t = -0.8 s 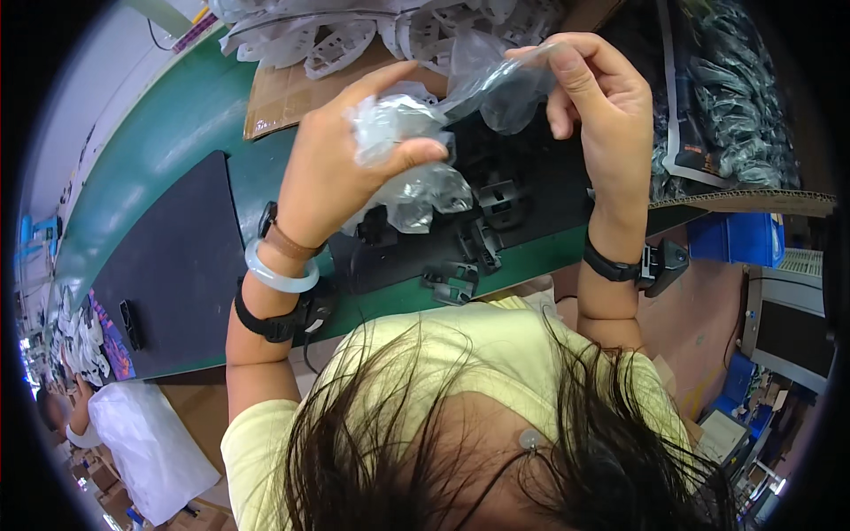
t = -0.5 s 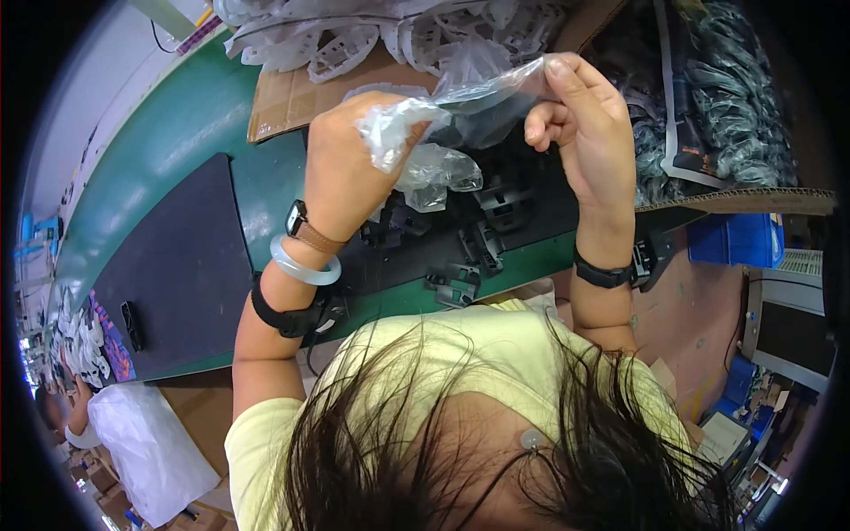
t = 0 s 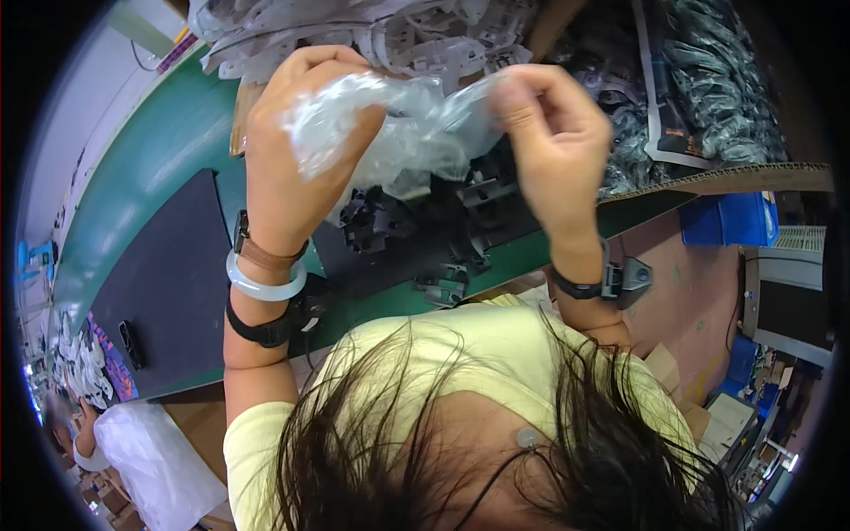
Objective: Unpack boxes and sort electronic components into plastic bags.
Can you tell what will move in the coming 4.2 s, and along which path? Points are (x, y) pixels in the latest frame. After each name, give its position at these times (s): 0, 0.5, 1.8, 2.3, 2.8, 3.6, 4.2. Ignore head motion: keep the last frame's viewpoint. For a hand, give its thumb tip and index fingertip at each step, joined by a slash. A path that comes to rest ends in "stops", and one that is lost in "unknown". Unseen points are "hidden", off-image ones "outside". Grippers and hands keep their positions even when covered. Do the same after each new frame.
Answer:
bunch of crumpled clear plastic bags: (365, 133) (371, 249) (387, 176) (366, 166) (376, 132) (396, 134) (434, 111)
clear plastic bag for black parts: hidden (549, 90) (443, 145) (419, 103) (462, 134) (489, 120) (512, 105)
left hand: (387, 112)/(378, 96) (334, 256)/(351, 167) (415, 157)/(408, 134) (364, 119)/(363, 99) (402, 114)/(384, 97) (426, 108)/(415, 99) (455, 88)/(430, 70)
right hand: (487, 94)/(484, 93) (550, 107)/(562, 93) (476, 165)/(479, 130) (509, 133)/(510, 126) (436, 75)/(427, 65) (521, 53)/(508, 51) (564, 60)/(564, 59)

